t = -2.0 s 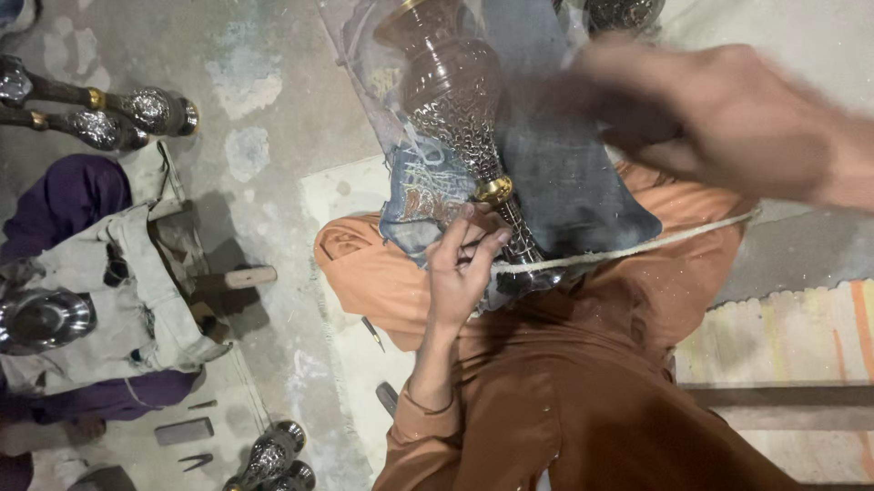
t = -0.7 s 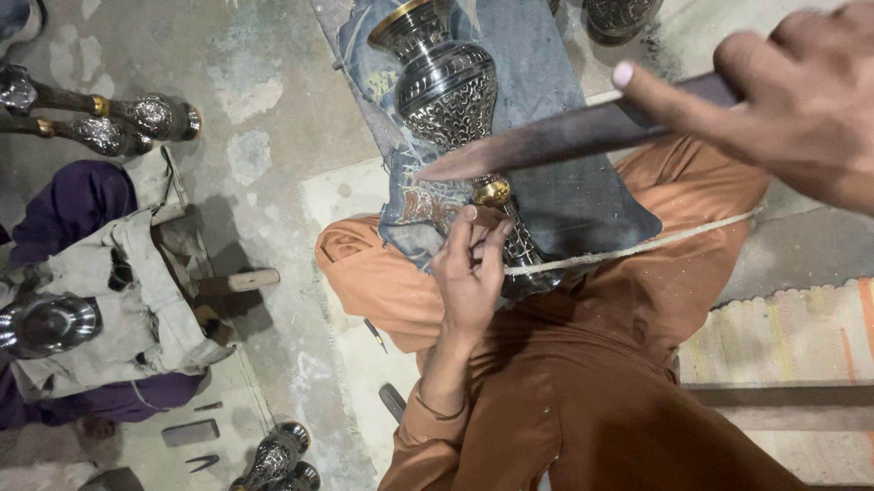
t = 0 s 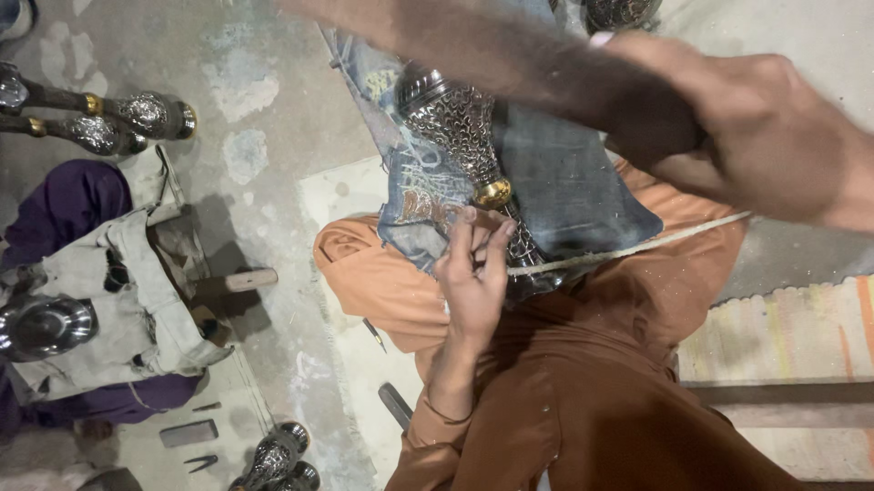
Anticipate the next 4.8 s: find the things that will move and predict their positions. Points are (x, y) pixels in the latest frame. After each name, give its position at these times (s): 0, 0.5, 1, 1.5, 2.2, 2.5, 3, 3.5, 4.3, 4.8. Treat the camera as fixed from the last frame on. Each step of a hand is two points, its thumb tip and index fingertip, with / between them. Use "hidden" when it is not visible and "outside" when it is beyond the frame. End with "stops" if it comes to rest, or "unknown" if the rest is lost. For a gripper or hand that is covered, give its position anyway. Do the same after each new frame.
long dark wooden striking stick: (526, 61) (541, 59) (566, 81) (560, 152) (571, 107) (555, 167) (568, 159) (571, 163) (557, 182) (557, 158)
right hand: (637, 150)/(610, 60) (645, 143)/(630, 59) (667, 156)/(634, 77) (669, 155)/(612, 107) (641, 153)/(608, 83) (679, 132)/(602, 113) (693, 169)/(638, 114) (695, 146)/(643, 97) (682, 157)/(609, 112) (691, 150)/(613, 108)

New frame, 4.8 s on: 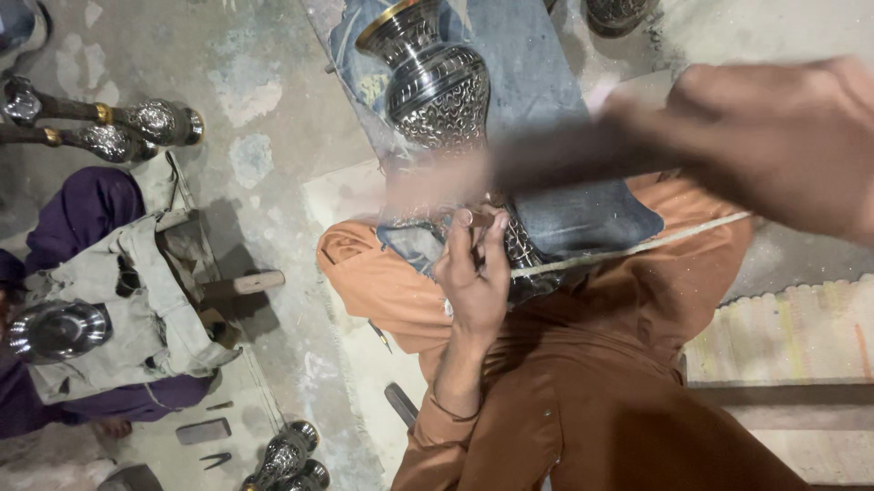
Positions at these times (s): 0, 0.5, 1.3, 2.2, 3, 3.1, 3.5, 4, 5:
long dark wooden striking stick: (560, 155) (527, 108) (548, 170) (524, 84) (559, 149) (555, 151) (621, 152) (648, 137) (606, 157)
small metal engraving chisel: (479, 236) (480, 236) (485, 239) (488, 232) (492, 234) (491, 235) (495, 238) (525, 230) hidden
left hand: (497, 222)/(485, 214) (496, 221)/(485, 209) (500, 223)/(495, 217) (503, 225)/(494, 213) (514, 223)/(501, 203) (510, 224)/(504, 210) (514, 235)/(494, 209) (536, 232)/(537, 219) (536, 233)/(538, 213)
right hand: (698, 144)/(616, 103) (696, 175)/(649, 70) (680, 152)/(596, 121) (629, 168)/(596, 65) (679, 127)/(605, 98) (689, 136)/(620, 96) (758, 172)/(702, 94) (819, 114)/(726, 73) (746, 142)/(672, 99)

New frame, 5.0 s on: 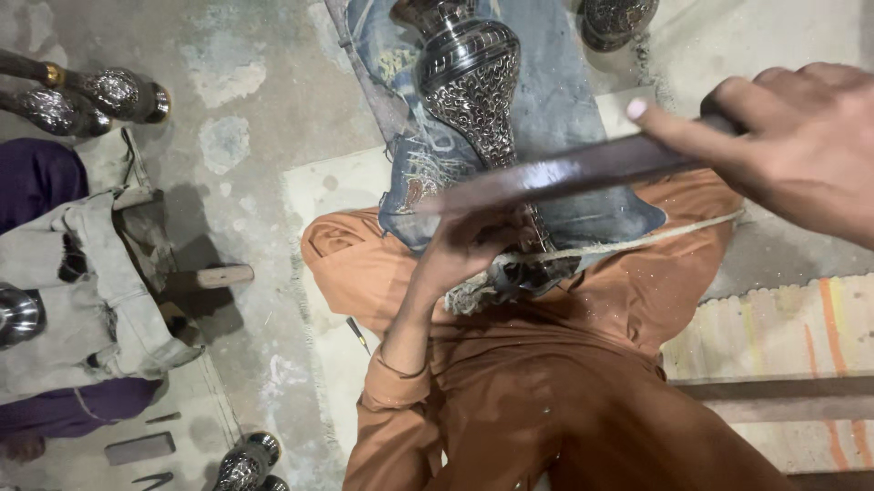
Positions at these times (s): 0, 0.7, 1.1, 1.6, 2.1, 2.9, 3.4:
long dark wooden striking stick: (587, 166) (605, 104) (604, 125) (597, 156) (646, 65) (567, 150) (586, 156)
left hand: (516, 238)/(519, 218) (526, 232)/(526, 220) stops
right hand: (711, 160)/(650, 115) (711, 159)/(685, 91) (709, 148)/(682, 50) (732, 133)/(643, 101) (702, 152)/(698, 93) (695, 148)/(690, 107) (717, 136)/(655, 112)

